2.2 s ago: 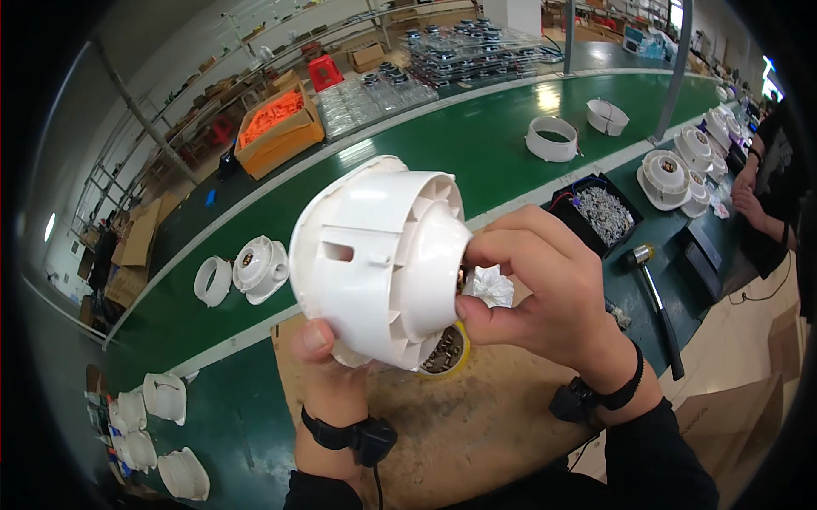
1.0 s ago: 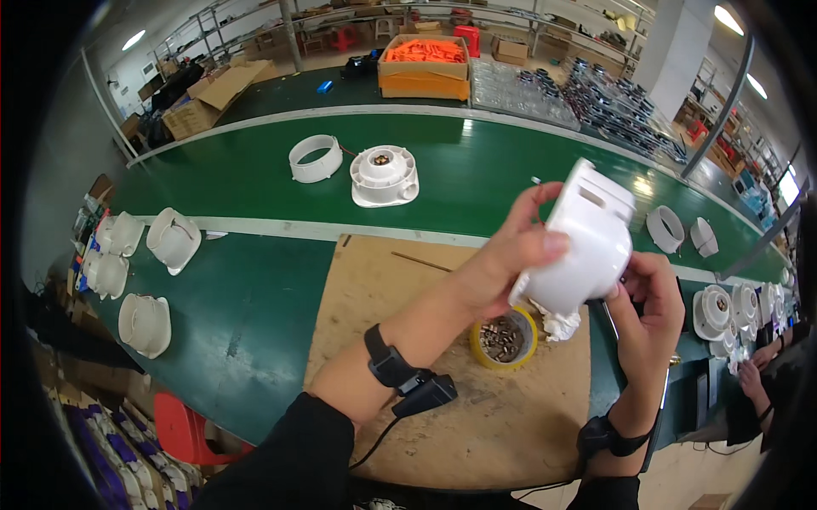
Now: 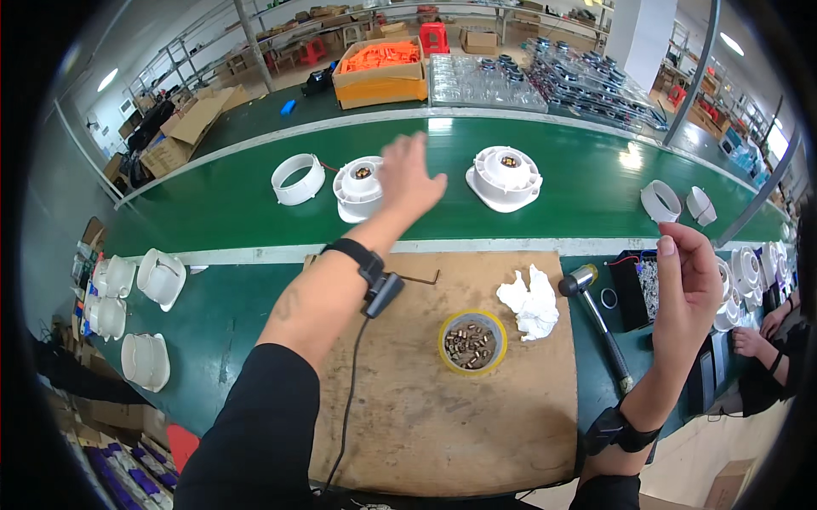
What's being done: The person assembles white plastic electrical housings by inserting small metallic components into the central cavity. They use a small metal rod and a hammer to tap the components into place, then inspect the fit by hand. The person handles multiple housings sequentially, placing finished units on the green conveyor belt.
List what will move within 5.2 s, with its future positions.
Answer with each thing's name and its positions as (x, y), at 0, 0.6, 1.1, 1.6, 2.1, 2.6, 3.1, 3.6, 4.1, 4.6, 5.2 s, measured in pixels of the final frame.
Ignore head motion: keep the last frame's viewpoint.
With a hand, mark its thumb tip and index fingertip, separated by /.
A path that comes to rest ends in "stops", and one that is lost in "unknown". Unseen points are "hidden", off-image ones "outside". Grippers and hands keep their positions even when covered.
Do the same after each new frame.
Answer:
white plastic motor housing: (361, 187) (379, 171) (300, 147) (288, 133) (258, 106) (286, 121) (261, 163) (255, 208) (239, 241) (244, 256) (267, 283)
white plastic ring with red wire: (297, 178) (297, 178) (363, 202) (353, 203) (334, 166) (343, 190) (384, 218) (394, 264) (415, 263) (409, 281) (399, 314)
left hand: (437, 179)/(412, 139) (408, 199)/(343, 135) (257, 111)/(311, 101) (243, 112)/(306, 100) (208, 107)/(276, 77) (220, 104)/(301, 85) (217, 139)/(317, 112) (193, 175)/(282, 137) (206, 195)/(326, 166) (201, 226)/(292, 183) (191, 248)/(285, 204)
right hand: (664, 237)/(661, 226) (607, 249)/(605, 241) (561, 261)/(562, 247) (519, 280)/(520, 267) (520, 282)/(522, 271) (507, 282)/(506, 270) (361, 247)/(407, 176) (403, 169)/(396, 168) (392, 182)/(390, 183) (408, 197)/(399, 183) (351, 275)/(354, 264)

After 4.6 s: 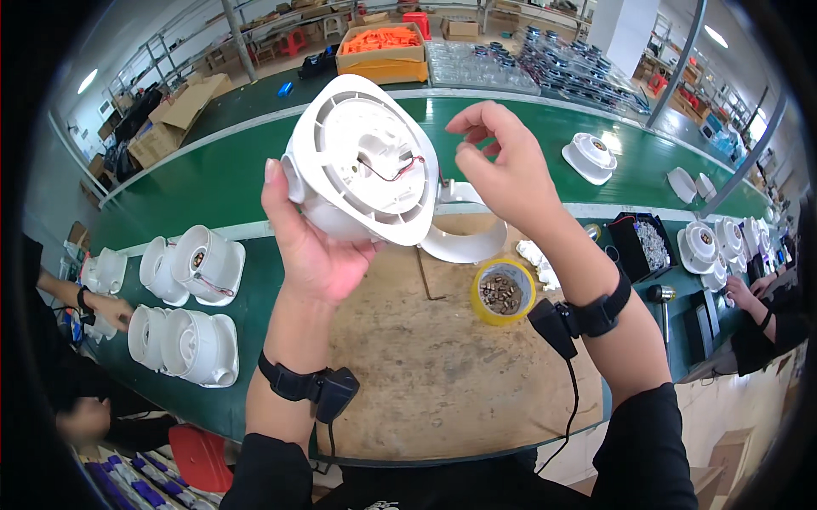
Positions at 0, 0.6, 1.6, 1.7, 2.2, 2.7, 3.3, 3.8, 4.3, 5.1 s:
white plastic motor housing: (361, 162) (365, 188) (340, 208) (340, 207) (328, 203) (325, 205) (278, 209) (361, 236) (504, 262) (519, 279)
white plastic ring with red wire: (462, 223) (457, 256) (451, 263) (452, 262) (471, 238) (465, 244) (473, 218) (492, 158) (564, 174) (564, 174)
left hand: (257, 165)/(347, 133) (242, 189)/(349, 147) (235, 216)/(318, 176) (235, 216)/(319, 177) (242, 208)/(323, 172) (236, 200)/(314, 165) (218, 203)/(292, 166) (261, 241)/(343, 203) (423, 239)/(497, 235) (413, 291)/(426, 284)
right hand: (460, 149)/(451, 137) (422, 210)/(428, 198) (467, 212)/(461, 196) (470, 213)/(461, 197) (495, 222)/(490, 176) (470, 213)/(459, 203) (487, 218)/(489, 189) (488, 171)/(498, 139) (521, 345)/(562, 202) (538, 342)/(579, 222)

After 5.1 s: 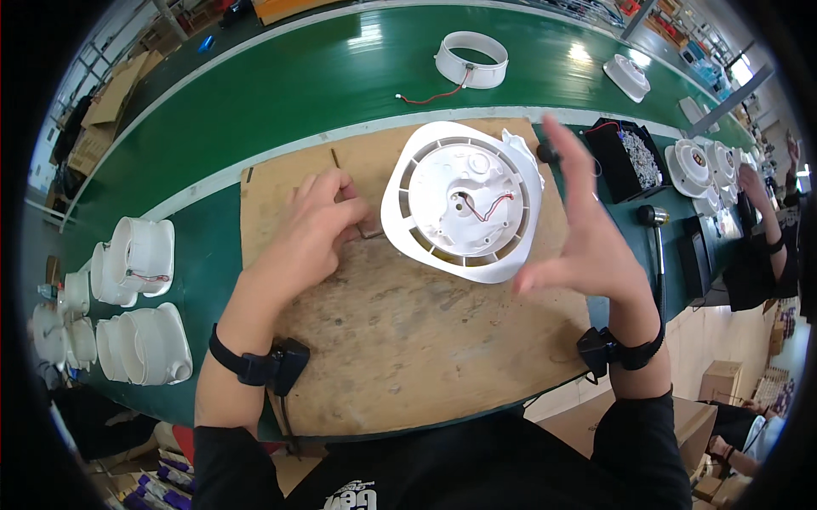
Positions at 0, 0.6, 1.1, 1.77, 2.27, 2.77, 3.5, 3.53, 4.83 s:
L-shaped metal rod: (349, 198) (360, 73) (510, 114) (500, 152) (493, 150) (499, 176) (482, 152) (484, 151) (319, 87)
hammer with yellow and black head: (549, 152) (549, 152) (596, 179) (591, 188) (672, 175) (533, 305) (713, 211) (750, 199) (618, 187)
left hand: (347, 233)/(361, 222) (279, 79)/(271, 10) (455, 148)/(426, 85) (466, 179)/(456, 128) (479, 177)/(457, 137) (501, 183)/(454, 144) (489, 167)/(442, 132) (490, 168)/(442, 132) (334, 59)/(272, 35)
right hand: (508, 288)/(553, 126) (593, 186)/(598, 178) (584, 191)/(590, 180) (581, 193)/(588, 177) (650, 203)/(644, 166) (650, 210)/(645, 152) (664, 187)/(665, 131) (669, 182)/(670, 126) (618, 187)/(618, 161)

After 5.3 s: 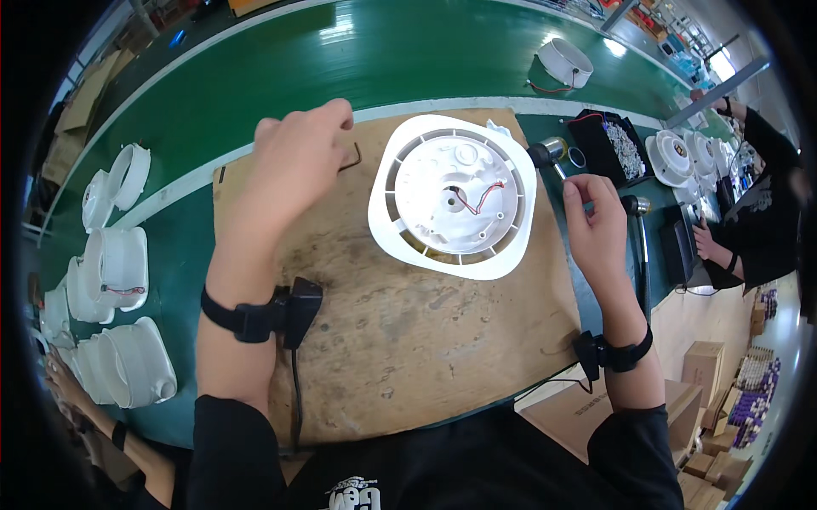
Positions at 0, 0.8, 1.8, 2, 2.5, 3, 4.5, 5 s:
white plastic motor housing: (452, 198) (463, 135) (522, 158) (518, 164) (521, 169) (498, 191) (394, 112) (399, 114)
left hand: (342, 147)/(341, 135) (276, 32)/(392, 54) (486, 249)/(421, 42) (491, 249)/(431, 51) (502, 247)/(455, 61) (484, 254)/(440, 70) (417, 149)/(382, 34) (410, 131)/(376, 44)
right hand: (569, 187)/(571, 185) (536, 206)/(547, 198) (565, 257)/(608, 187) (566, 255)/(595, 199) (556, 245)/(585, 206) (549, 255)/(577, 223) (492, 186)/(509, 144) (480, 177)/(489, 138)

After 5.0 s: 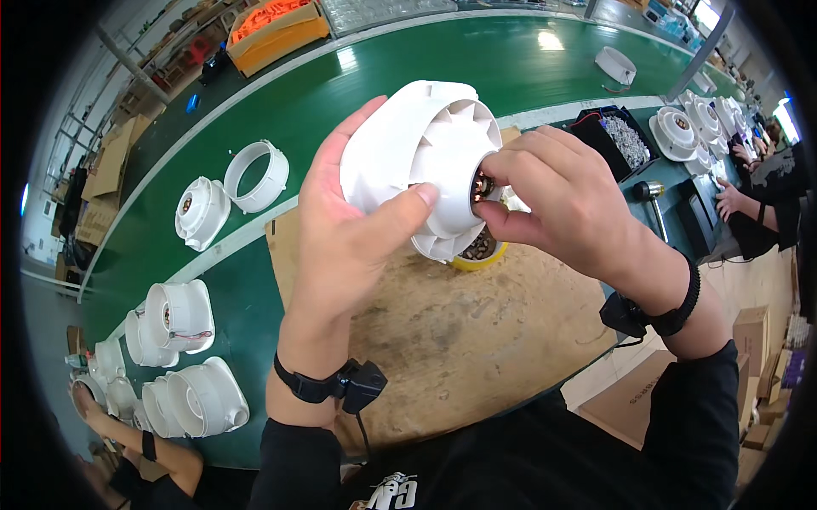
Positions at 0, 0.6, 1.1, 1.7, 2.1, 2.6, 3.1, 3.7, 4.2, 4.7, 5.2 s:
white plastic motor housing: (423, 170) (417, 169) (417, 171) (406, 152) (400, 141) (465, 86) (491, 77) stops
white plastic motor housing: (202, 212) (202, 212) (202, 212) (202, 212) (202, 212) (241, 178) (239, 163) (466, 198) (482, 224) stops
L-shaped metal rod: hidden hidden hidden hidden hidden (327, 231) (327, 231) (327, 231) (370, 204) (440, 165) (470, 183)
hammer with yellow and black head: (584, 166) (584, 166) (584, 166) (584, 166) (584, 166) (584, 166) (584, 166) (584, 166) (584, 166) (589, 199) (587, 198)
left hand: (433, 183)/(392, 109) (424, 179)/(381, 108) (425, 176)/(380, 112) (388, 151)/(356, 113) (357, 130)/(346, 125) (272, 190)/(207, 192) (258, 161)/(223, 179) (395, 165)/(431, 194) (370, 205)/(360, 202) (406, 156)/(422, 131) (462, 180)/(465, 161)
right hand: (495, 201)/(493, 172) (488, 196)/(488, 169) (484, 199)/(489, 170) (470, 213)/(478, 112) (417, 183)/(430, 92) (460, 103)/(484, 58) (466, 96)/(474, 62) (518, 177)/(529, 190) (548, 190)/(559, 208) (581, 200)/(588, 194) (582, 198)/(586, 194)

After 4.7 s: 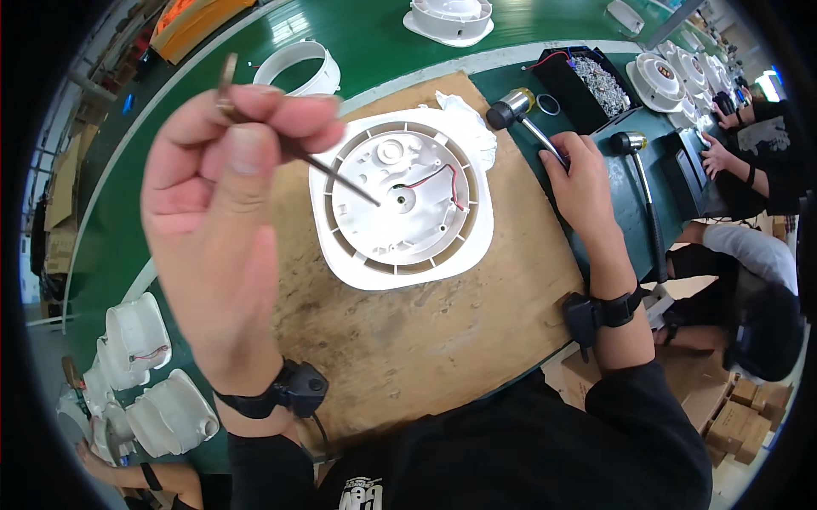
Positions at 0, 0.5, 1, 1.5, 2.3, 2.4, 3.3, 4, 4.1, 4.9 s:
white plastic motor housing: (401, 199) (401, 199) (401, 199) (401, 199) (401, 199) (401, 199) (384, 120) (187, 183) (182, 193) (183, 190)
L-shaped metal rod: (291, 147) (367, 155) (387, 145) (403, 152) (284, 170) (284, 175) (354, 286) hidden hidden hidden
hammer with yellow and black head: (557, 154) (554, 152) (568, 145) (568, 175) (539, 140) (539, 140) (546, 164) stops
left hand: (242, 146)/(267, 100) (358, 151)/(364, 123) (394, 166)/(397, 162) (407, 169)/(411, 167) (284, 172)/(284, 172) (284, 172)/(284, 172) (163, 153)/(234, 122) (122, 219)/(166, 135) (128, 236)/(172, 151) (104, 302)/(126, 186)
right hand: (547, 153)/(556, 146) (548, 151)/(554, 146) (565, 151)/(566, 154) (575, 196)/(574, 188) (535, 141)/(543, 136) (536, 143)/(544, 138) (456, 160)/(502, 114) (295, 280)/(307, 290) (290, 279)/(301, 281) (301, 301)/(382, 203)

